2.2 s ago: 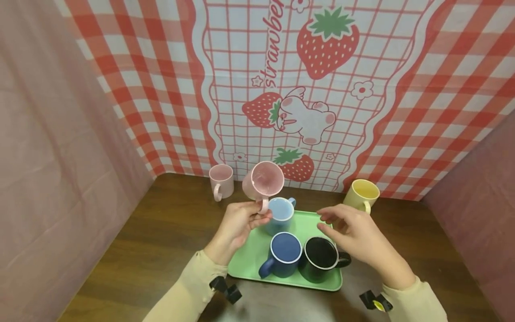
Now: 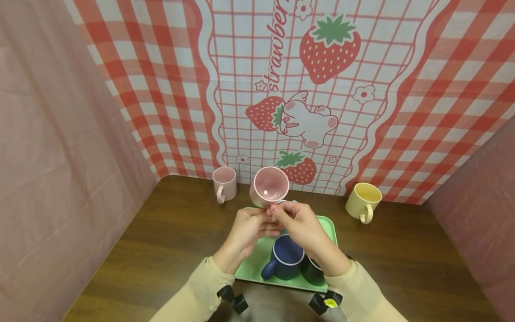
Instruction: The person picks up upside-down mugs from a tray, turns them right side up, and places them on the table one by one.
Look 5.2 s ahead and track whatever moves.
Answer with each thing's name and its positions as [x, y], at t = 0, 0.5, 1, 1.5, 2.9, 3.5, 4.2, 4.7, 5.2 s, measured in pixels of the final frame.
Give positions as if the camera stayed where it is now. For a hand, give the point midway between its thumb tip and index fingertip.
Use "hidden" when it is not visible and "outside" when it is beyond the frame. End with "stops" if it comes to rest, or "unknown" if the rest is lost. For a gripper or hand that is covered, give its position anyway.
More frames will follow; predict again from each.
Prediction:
pink mug: [270, 188] [272, 187] [290, 178] [302, 175] [333, 185] [333, 193] stops
left hand: [282, 212] [287, 213] [290, 235] [294, 253] stops
right hand: [274, 211] [280, 207] [298, 196] [310, 189] [339, 193] [337, 202] [335, 205] stops

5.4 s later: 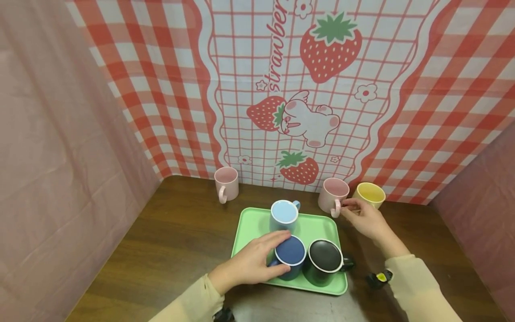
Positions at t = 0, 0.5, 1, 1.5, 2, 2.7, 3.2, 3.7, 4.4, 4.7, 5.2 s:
black mug: [323, 262] [323, 262] [323, 262] [323, 262] [324, 263] [325, 263] [325, 263] [327, 260] [337, 241] [327, 225] [318, 206]
right hand: [345, 206] [346, 222] [345, 256] [349, 262] [347, 261] [348, 262] [344, 260] [352, 253] [366, 236] [356, 224] [340, 220]

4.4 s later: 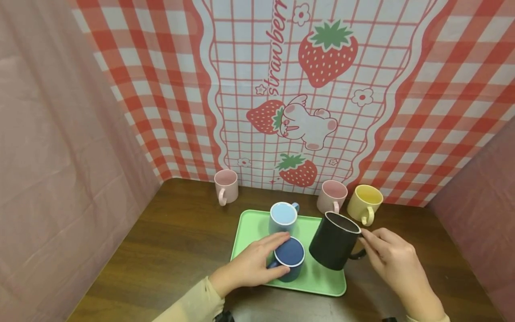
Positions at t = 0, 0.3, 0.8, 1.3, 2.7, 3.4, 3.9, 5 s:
black mug: [335, 241] [325, 226] [317, 207] [318, 199] [322, 197] [308, 200] [309, 200] [307, 195]
left hand: [294, 251] [294, 251] [294, 251] [294, 251] [294, 251] [284, 232] [289, 212] [312, 220]
right hand: [364, 236] [354, 224] [338, 221] [327, 217] [320, 221] [312, 225] [309, 225] [307, 220]

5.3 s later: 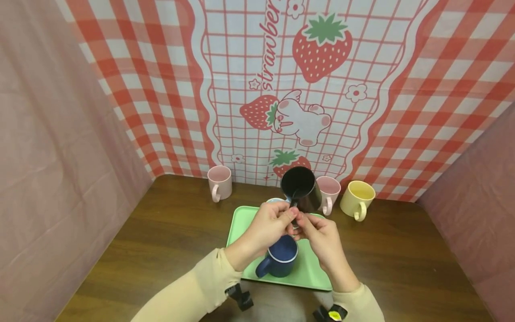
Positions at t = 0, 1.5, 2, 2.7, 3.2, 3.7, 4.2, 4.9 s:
black mug: [301, 190] [252, 170] [254, 176] [254, 181] stops
left hand: [303, 214] [259, 188] [261, 190] [261, 193] [261, 194] [260, 194] stops
right hand: [300, 216] [284, 249] stops

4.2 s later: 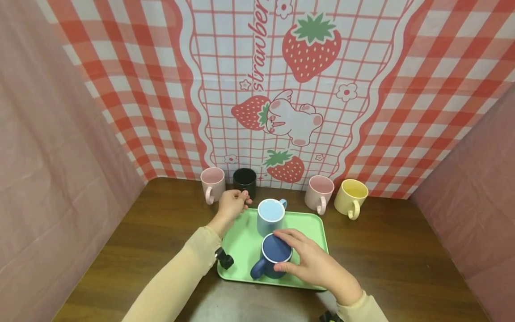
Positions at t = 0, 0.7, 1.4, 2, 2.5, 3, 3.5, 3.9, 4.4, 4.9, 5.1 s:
left hand: [253, 194] [250, 195] [246, 201] [257, 236] [266, 262] [266, 267] [266, 268] [268, 269] [265, 266] [264, 261] [263, 260]

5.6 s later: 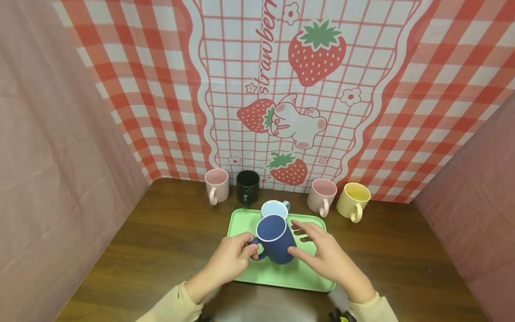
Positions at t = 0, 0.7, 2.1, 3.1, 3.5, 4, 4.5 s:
dark blue mug: [276, 239] [275, 214] [268, 203] [271, 207] stops
left hand: [262, 248] [262, 230] [266, 226] [271, 228] [274, 230] [277, 232] [280, 232]
right hand: [294, 235] [299, 231] [290, 229] [280, 226] stops

